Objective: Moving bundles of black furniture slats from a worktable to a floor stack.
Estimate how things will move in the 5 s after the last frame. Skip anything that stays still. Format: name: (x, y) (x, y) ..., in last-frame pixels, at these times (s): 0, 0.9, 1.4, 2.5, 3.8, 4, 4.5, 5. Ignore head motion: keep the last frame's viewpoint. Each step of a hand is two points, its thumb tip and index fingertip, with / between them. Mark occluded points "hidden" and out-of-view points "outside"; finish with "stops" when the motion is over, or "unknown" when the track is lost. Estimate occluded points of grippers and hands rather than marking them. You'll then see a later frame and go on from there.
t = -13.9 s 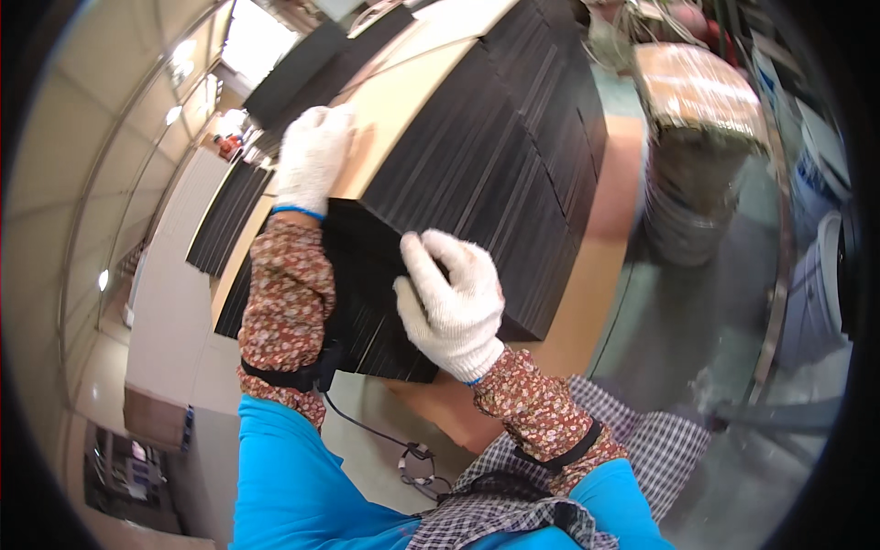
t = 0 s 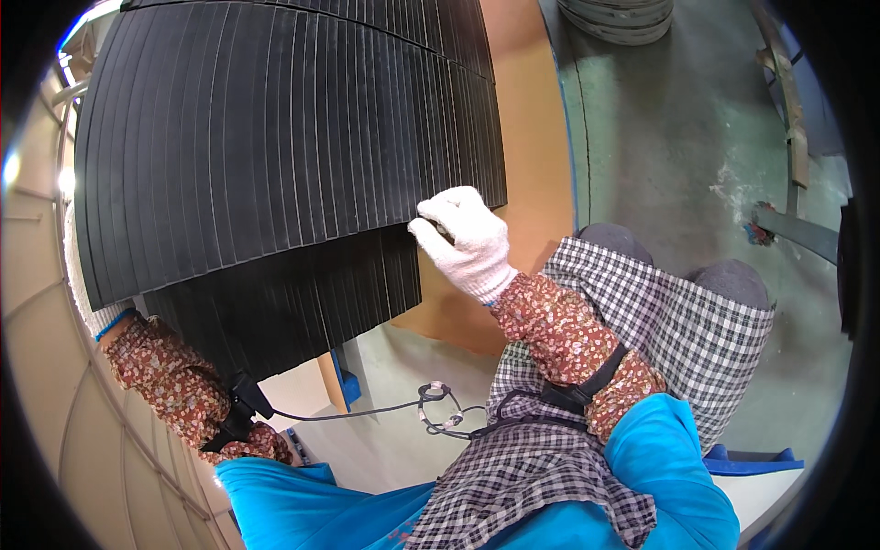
left hand: (89, 212)/(83, 188) (98, 235)/(100, 178) (102, 210)/(93, 186) (112, 199)/(96, 174) (110, 193)/(97, 169) (103, 192)/(93, 172) (91, 182)/(109, 177) (92, 178)/(108, 175)
right hand: (420, 227)/(425, 212) (417, 224)/(421, 211) (406, 228)/(402, 211) (386, 232)/(387, 212) (366, 232)/(355, 212) (366, 233)/(350, 216) (349, 237)/(357, 219) (345, 238)/(330, 215)

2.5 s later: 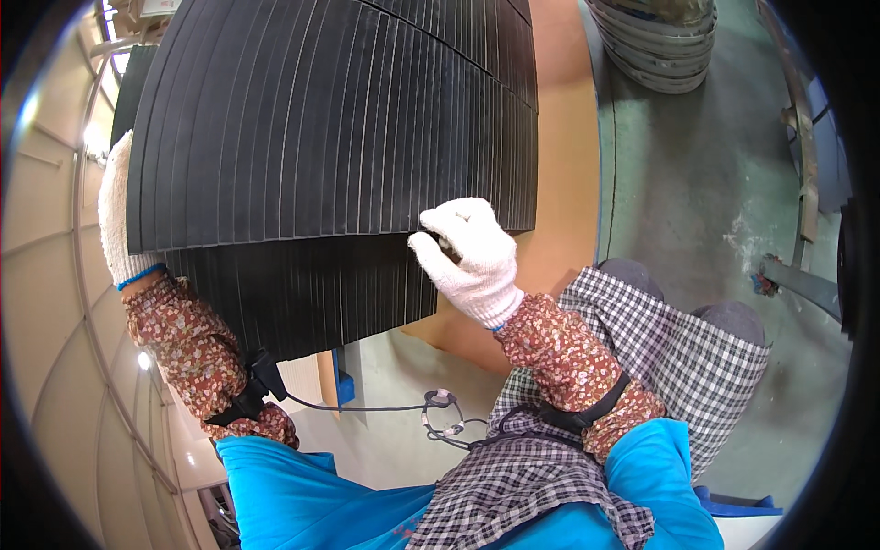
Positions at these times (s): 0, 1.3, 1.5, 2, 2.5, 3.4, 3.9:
left hand: (152, 156)/(140, 128) (152, 150)/(141, 124) (145, 148)/(138, 125) (136, 133)/(154, 134) (138, 131)/(152, 132) (140, 132)/(151, 130) (133, 129)/(156, 129)
right hand: (424, 239)/(429, 220) (407, 235)/(402, 215) (407, 236)/(397, 218) (392, 237)/(403, 221) (388, 237)/(380, 213) (369, 234)/(360, 213) (354, 235)/(363, 218)

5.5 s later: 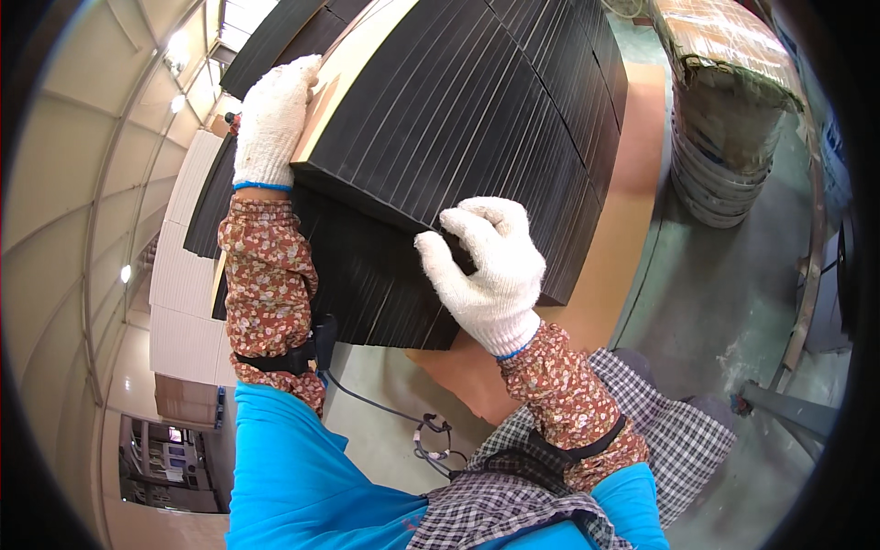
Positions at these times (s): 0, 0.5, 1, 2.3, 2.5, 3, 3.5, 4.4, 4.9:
left hand: (309, 80)/(312, 65) (316, 76)/(314, 63) (313, 83)/(318, 61) (318, 83)/(321, 67) (323, 81)/(323, 74) (320, 84)/(323, 71) (322, 70)/(318, 83) (328, 82)/(320, 87) (353, 110)/(338, 92)
right hand: (435, 239)/(451, 221) (430, 229)/(439, 207) (411, 222)/(432, 208) (389, 211)/(394, 180) (382, 210)/(391, 180) (369, 198)/(386, 172) (347, 189)/(361, 160) (556, 361)/(559, 345) (623, 382)/(626, 373)

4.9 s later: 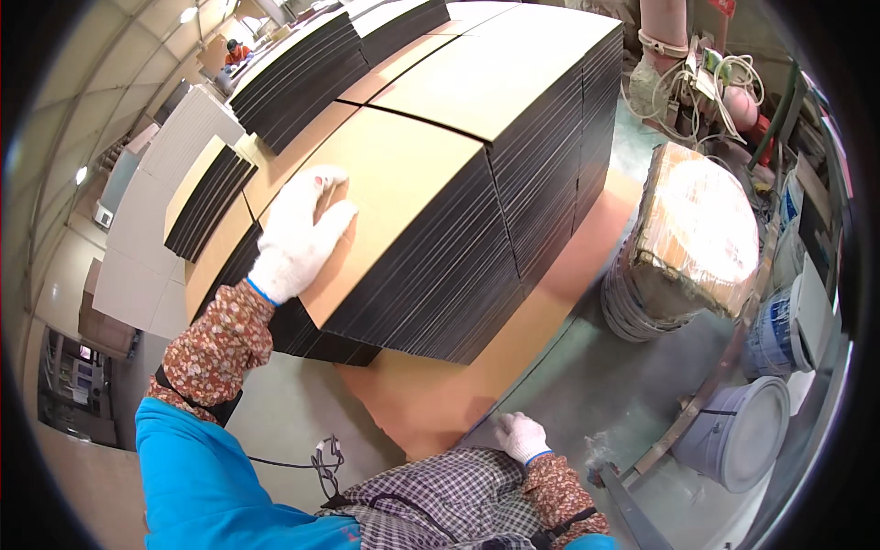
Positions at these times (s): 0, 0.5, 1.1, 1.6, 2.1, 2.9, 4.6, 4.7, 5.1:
left hand: (346, 210)/(338, 181) (361, 242)/(352, 208) (382, 244)/(367, 209) (390, 238)/(374, 207) (388, 205)/(370, 199) (347, 252)/(312, 232) unknown
right hand: (497, 433)/(502, 426) (506, 484)/(513, 479) (536, 256)/(536, 251) (535, 247)/(519, 263) (497, 243)/(502, 259) (493, 181)/(479, 137) unknown

